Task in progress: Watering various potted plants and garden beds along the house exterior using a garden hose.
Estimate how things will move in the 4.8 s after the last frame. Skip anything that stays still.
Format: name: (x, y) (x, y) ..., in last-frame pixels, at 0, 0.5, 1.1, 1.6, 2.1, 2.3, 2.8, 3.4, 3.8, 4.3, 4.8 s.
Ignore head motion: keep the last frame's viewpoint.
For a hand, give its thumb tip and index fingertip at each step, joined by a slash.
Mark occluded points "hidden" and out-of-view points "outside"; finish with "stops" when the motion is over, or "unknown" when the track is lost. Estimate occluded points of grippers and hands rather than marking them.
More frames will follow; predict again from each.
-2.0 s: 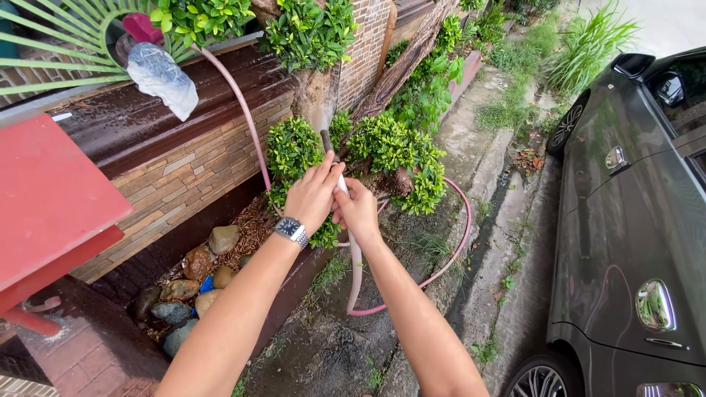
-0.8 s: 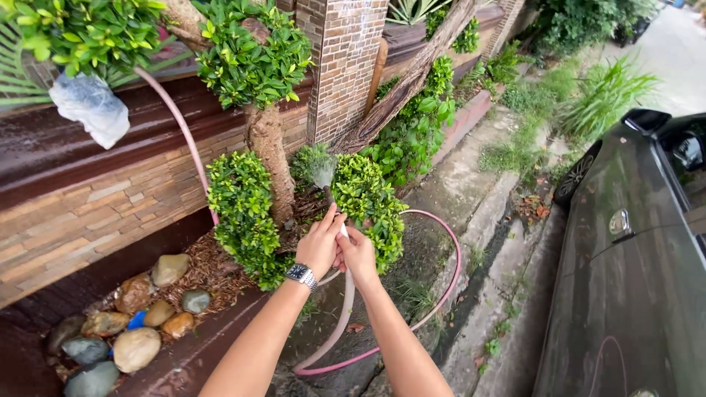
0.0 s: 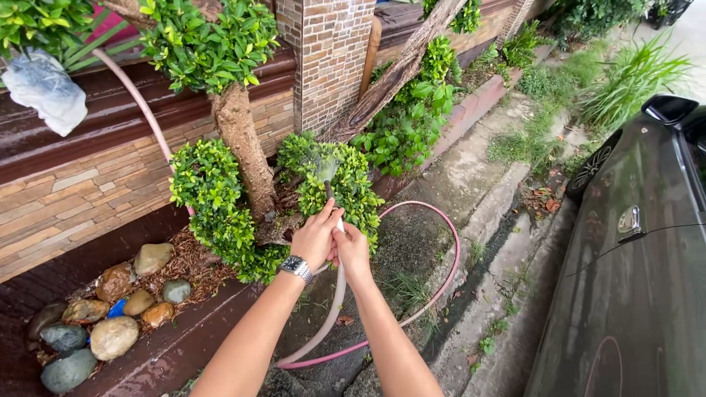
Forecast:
pink garden hose with spray nozzle: (340, 226) (336, 224) (338, 222) (345, 219) (376, 204) (389, 191) (423, 144) (423, 139) (415, 130) (406, 126) (376, 134)
left hand: (332, 231)/(341, 211) (327, 229)/(337, 208) (330, 228)/(339, 206) (338, 224)/(345, 205) (370, 208)/(378, 189) (381, 195)/(390, 178) (417, 146)/(423, 133) (416, 141)/(421, 127) (408, 137)/(412, 118) (402, 133)/(407, 113) (373, 141)/(377, 125)
right hand: (335, 228)/(329, 226) (331, 226)/(325, 226) (332, 223)/(327, 221) (341, 220)/(333, 221) (373, 204)/(365, 205) (386, 191)/(379, 193) (421, 142)/(412, 146) (423, 136)/(413, 135) (415, 128)/(405, 130) (406, 125)/(396, 127) (377, 133)/(368, 134)

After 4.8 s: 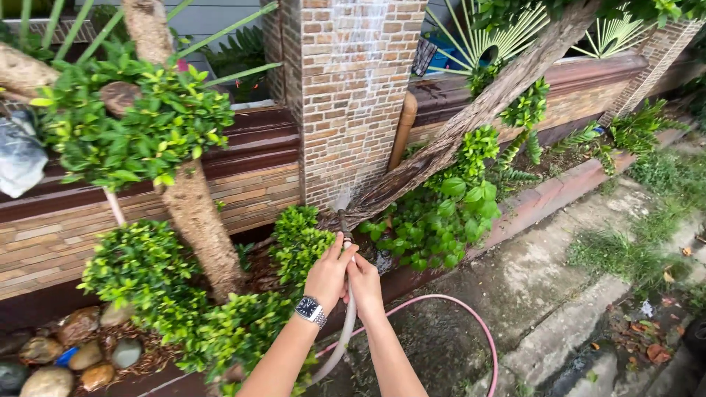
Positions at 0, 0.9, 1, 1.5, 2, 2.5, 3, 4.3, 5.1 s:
pink garden hose with spray nozzle: (350, 259) (310, 305) (307, 302) (307, 294) (319, 294) (295, 293) (238, 316) outside (352, 368)
left hand: (343, 268)/(354, 247) (299, 314)/(315, 295) (295, 313)/(310, 294) (294, 304)/(309, 287) (308, 304)/(323, 287) (282, 305)/(297, 286) (218, 324)/(243, 308) outside/(177, 391) (340, 370)/(361, 353)
right hand: (349, 258)/(339, 256) (307, 306)/(299, 305) (305, 304)/(298, 303) (304, 295)/(299, 293) (315, 295)/(309, 295) (293, 295)/(289, 292) (237, 313)/(239, 307) outside/(182, 387) (346, 364)/(340, 354)

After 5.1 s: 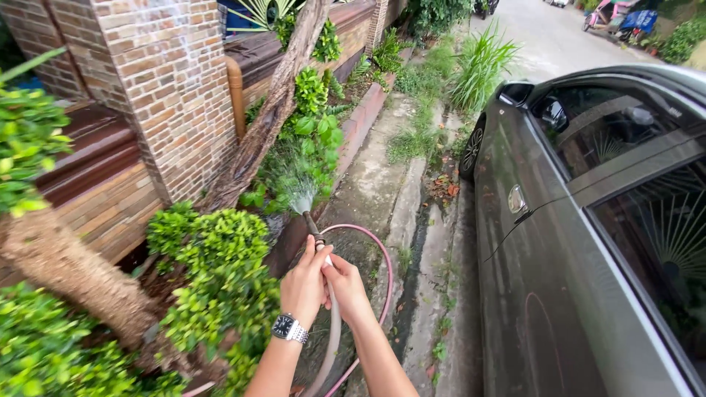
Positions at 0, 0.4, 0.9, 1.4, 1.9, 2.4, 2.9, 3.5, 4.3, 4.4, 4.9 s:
pink garden hose with spray nozzle: (328, 261) (359, 218) (358, 178) (352, 131) (342, 118) (345, 108) (342, 72) (342, 31) (315, 128) stops
left hand: (321, 268)/(328, 248) (356, 224)/(360, 206) (355, 182)/(358, 167) (349, 135)/(352, 121) (339, 122)/(343, 108) (346, 109)/(348, 99) (343, 74)/(347, 57) (341, 44)/(346, 23) (316, 147)/(310, 128) (315, 151)/(309, 130) (319, 153)/(312, 129)
right hand: (322, 262)/(313, 261) (357, 216)/(348, 222) (355, 178)/(346, 180) (351, 131)/(342, 131) (340, 120)/(332, 119) (346, 108)/(336, 110) (344, 76)/(335, 71) (344, 42)/(337, 36) (316, 124)/(313, 130) stops

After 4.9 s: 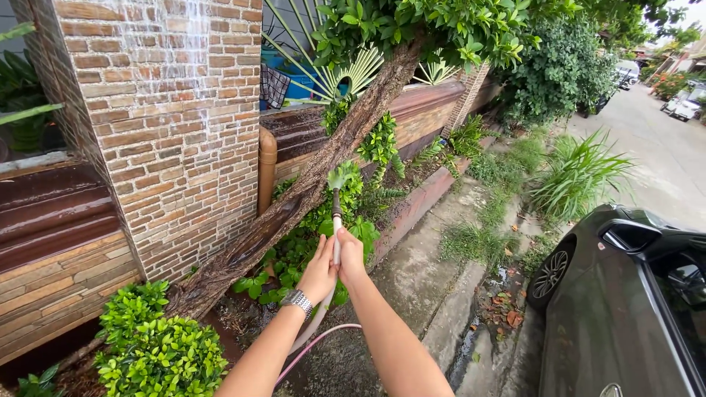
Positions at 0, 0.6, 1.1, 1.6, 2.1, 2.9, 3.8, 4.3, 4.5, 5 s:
pink garden hose with spray nozzle: (336, 235) (335, 237) (337, 240) (322, 251) (295, 277) (267, 363) outside outside outside outside
left hand: (333, 266)/(332, 233) (329, 272)/(330, 235) (334, 272)/(332, 239) (328, 281)/(315, 253) (290, 270)/(278, 260) (258, 354)/(238, 345) outside outside outside outside
right hand: (341, 228)/(334, 233) (338, 231)/(329, 231) (339, 235)/(331, 231) (322, 244)/(316, 250) (297, 269)/(291, 284) (274, 363)/(261, 374) outside outside outside outside

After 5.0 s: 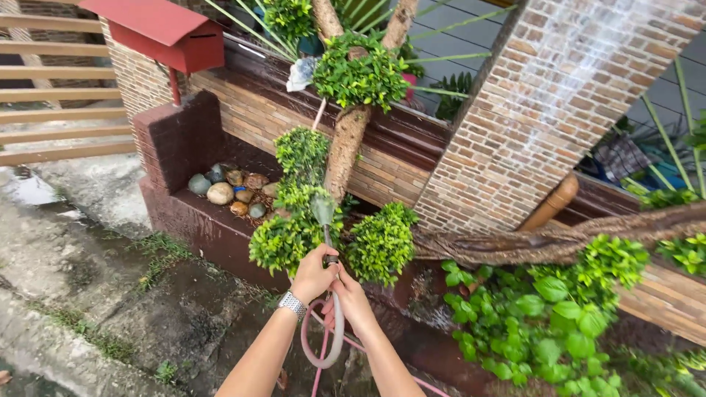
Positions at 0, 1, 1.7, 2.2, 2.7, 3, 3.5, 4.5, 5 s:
pink garden hose with spray nozzle: (333, 272) (395, 339) (399, 338) (395, 330) (392, 326) (395, 329) (441, 353) (526, 338) (511, 304)
left hand: (335, 265)/(333, 253) (401, 330)/(403, 318) (403, 331)/(405, 318) (400, 323)/(401, 310) (397, 319)/(398, 308) (399, 322)/(401, 311) (448, 347)/(454, 334) (527, 330)/(539, 323) (510, 299)/(522, 295)
right hand: (333, 277)/(329, 267) (402, 342)/(389, 336) (404, 338)/(391, 334) (400, 332)/(388, 323) (396, 330)/(386, 318) (400, 333)/(390, 320) (447, 354)/(438, 339) (528, 338)/(521, 326) (510, 303)/(505, 296)

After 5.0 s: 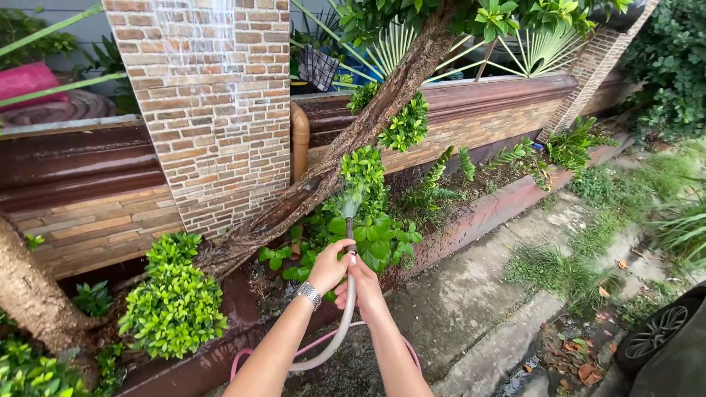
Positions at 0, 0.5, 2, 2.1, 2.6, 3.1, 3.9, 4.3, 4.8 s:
pink garden hose with spray nozzle: (352, 259) (352, 244) (339, 263) (341, 264) (342, 267) (340, 268) (450, 257) (483, 241) (470, 218)
left hand: (349, 256)/(353, 243) (352, 239)/(356, 228) (339, 257)/(343, 247) (341, 258)/(345, 247) (341, 261)/(345, 251) (340, 262)/(342, 253) (449, 250)/(446, 242) (481, 232)/(478, 225) (468, 211)/(465, 206)
right hand: (352, 262)/(344, 256) (352, 246)/(342, 248) (339, 265)/(330, 266) (341, 266)/(332, 268) (341, 270)/(334, 264) (340, 272)/(333, 266) (455, 259)/(443, 254) (487, 240)/(475, 236) (478, 213)/(466, 212)

